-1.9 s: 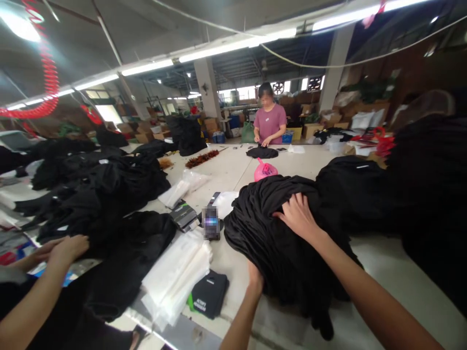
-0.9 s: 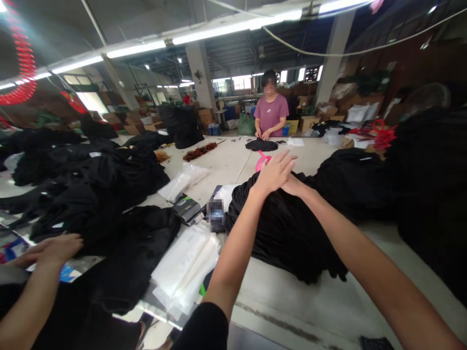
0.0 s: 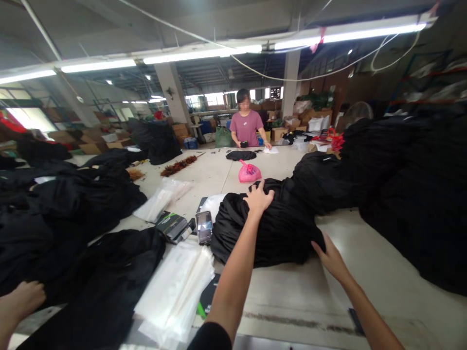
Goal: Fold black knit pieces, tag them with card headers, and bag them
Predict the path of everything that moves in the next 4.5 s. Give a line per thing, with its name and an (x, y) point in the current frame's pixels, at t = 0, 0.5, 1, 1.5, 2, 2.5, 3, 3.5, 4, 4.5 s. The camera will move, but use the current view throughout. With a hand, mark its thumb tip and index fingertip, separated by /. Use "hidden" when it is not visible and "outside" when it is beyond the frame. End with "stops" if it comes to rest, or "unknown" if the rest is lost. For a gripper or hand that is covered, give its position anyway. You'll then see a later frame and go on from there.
stack of black knit pieces: (266, 226) (276, 224) (274, 219) (278, 210) stops
black knit piece: hidden hidden hidden (307, 205) (298, 258) (292, 312) (286, 325) (286, 328) (288, 315) (297, 321)
left hand: (272, 192)/(263, 182) (243, 203)/(234, 197) unknown
right hand: (314, 241)/(315, 230) (325, 223)/(321, 218) (305, 205)/(301, 197) (328, 238)/(331, 228) (369, 297)/(360, 291) (354, 278)/(343, 268) (321, 270)/(315, 267) outside outside/(294, 320) (309, 312)/(317, 302)

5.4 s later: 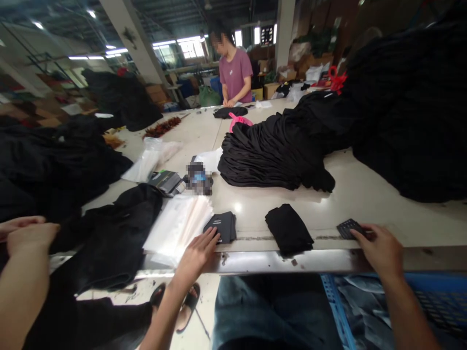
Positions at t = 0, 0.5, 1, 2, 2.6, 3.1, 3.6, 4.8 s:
black knit piece: (289, 229) (289, 229) (285, 229) (322, 229) (299, 254) (291, 233) (273, 230) hidden
black and green header card: (220, 228) (287, 232) (290, 232) (313, 237) (296, 256) hidden hidden hidden
small black tag: (349, 229) (320, 220) (296, 225) (321, 236) hidden hidden hidden hidden
frosted plastic bag: hidden (175, 229) (171, 229) (265, 233) (278, 218) (283, 229) (279, 234) hidden
left hand: (211, 246)/(220, 235) (281, 245)/(291, 234) (186, 225)/(182, 218) (255, 249)/(270, 254) (273, 255)/(292, 247) (274, 245)/(285, 233) (252, 236)/(266, 222) (287, 176)/(290, 174)
right hand: (353, 227)/(358, 228) (320, 214)/(316, 211) (285, 224)/(295, 225) (318, 228)/(321, 220) (294, 231)/(290, 231) (300, 233)/(291, 230) (293, 226)/(290, 229) unknown

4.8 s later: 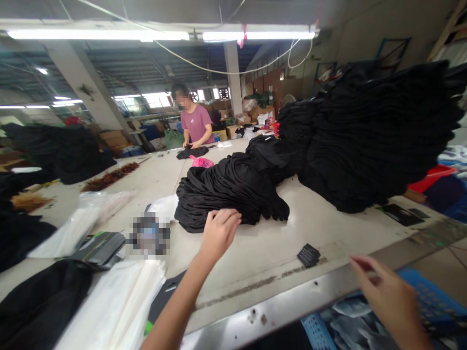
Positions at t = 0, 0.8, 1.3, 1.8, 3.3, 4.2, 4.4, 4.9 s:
black knit piece: hidden (264, 182) (253, 193) (243, 277) (244, 296) (241, 285) stops
black and green header card: (166, 297) (166, 297) (166, 297) (166, 297) (166, 297) (174, 302) (172, 300) (248, 279)
small black tag: hidden hidden hidden hidden (304, 256) (302, 257) (295, 255) (248, 278)
left hand: (238, 220)/(242, 217) (226, 196)/(230, 194) (225, 204)/(232, 204) (203, 339)/(209, 332) (217, 286)/(231, 282) (153, 342)/(170, 317) (157, 327)/(168, 313) (234, 303)/(248, 297)

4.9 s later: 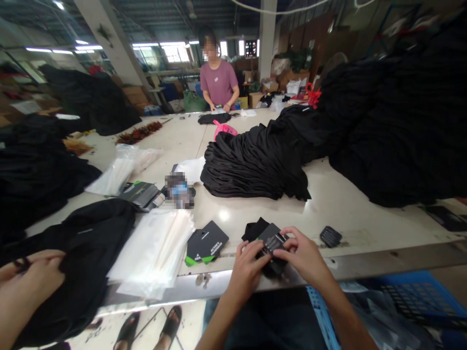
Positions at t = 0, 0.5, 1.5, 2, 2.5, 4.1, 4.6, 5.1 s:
black knit piece: (263, 246) (263, 246) (269, 263) (285, 271) (301, 278) (263, 249) hidden hidden
black and green header card: (269, 243) (266, 246) (259, 277) (278, 279) (296, 281) hidden hidden hidden
small black tag: (274, 243) (272, 252) (270, 271) hidden hidden hidden hidden hidden
frosted plastic bag: (153, 248) (153, 248) (182, 239) (274, 251) (277, 239) (263, 253) (338, 283) hidden
left hand: (259, 259)/(272, 258) (261, 264)/(273, 251) (192, 252)/(195, 253) (267, 275)/(277, 286) (277, 281)/(295, 264) (299, 265)/(301, 263) (324, 270)/(318, 275) (270, 158)/(277, 151)

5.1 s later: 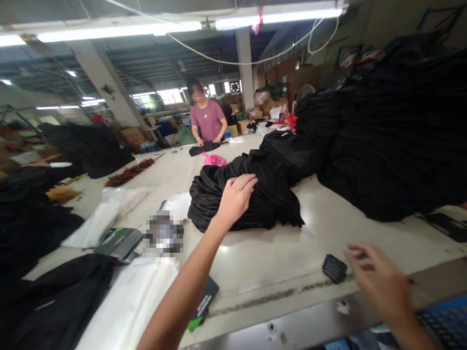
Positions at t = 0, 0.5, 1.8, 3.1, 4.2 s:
black knit piece: hidden (268, 197) (266, 292) (276, 298) (271, 304)
black and green header card: (205, 298) (205, 298) (205, 298) (205, 298) (245, 305)
small black tag: hidden hidden (336, 274) (336, 274) (292, 297)
left hand: (252, 192)/(258, 184) (251, 179)/(256, 177) (238, 318)/(247, 298) (286, 304)/(280, 277) (226, 328)/(236, 324)
right hand: (331, 243)/(330, 235) (303, 218)/(301, 213) (273, 345)/(256, 318) (303, 283)/(303, 281) (288, 289)/(297, 282)

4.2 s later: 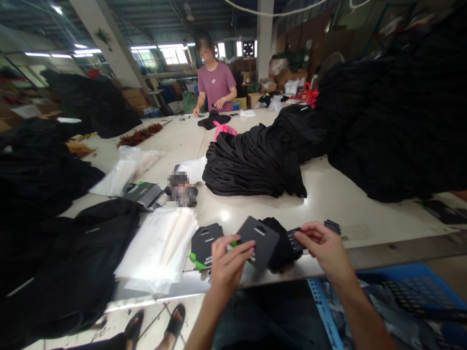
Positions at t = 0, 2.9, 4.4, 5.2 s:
black knit piece: (277, 243) (287, 252) hidden hidden
black knit piece: hidden hidden (280, 155) (281, 222)
black and green header card: (255, 243) (287, 255) hidden hidden
frosted plastic bag: (157, 248) (282, 245) hidden hidden
left hand: (242, 254)/(251, 251) (295, 282)/(301, 271) (277, 166)/(280, 163) (260, 252)/(268, 250)
right hand: (294, 233)/(300, 231) (299, 246)/(286, 254) (337, 218)/(339, 215) (334, 216)/(326, 213)

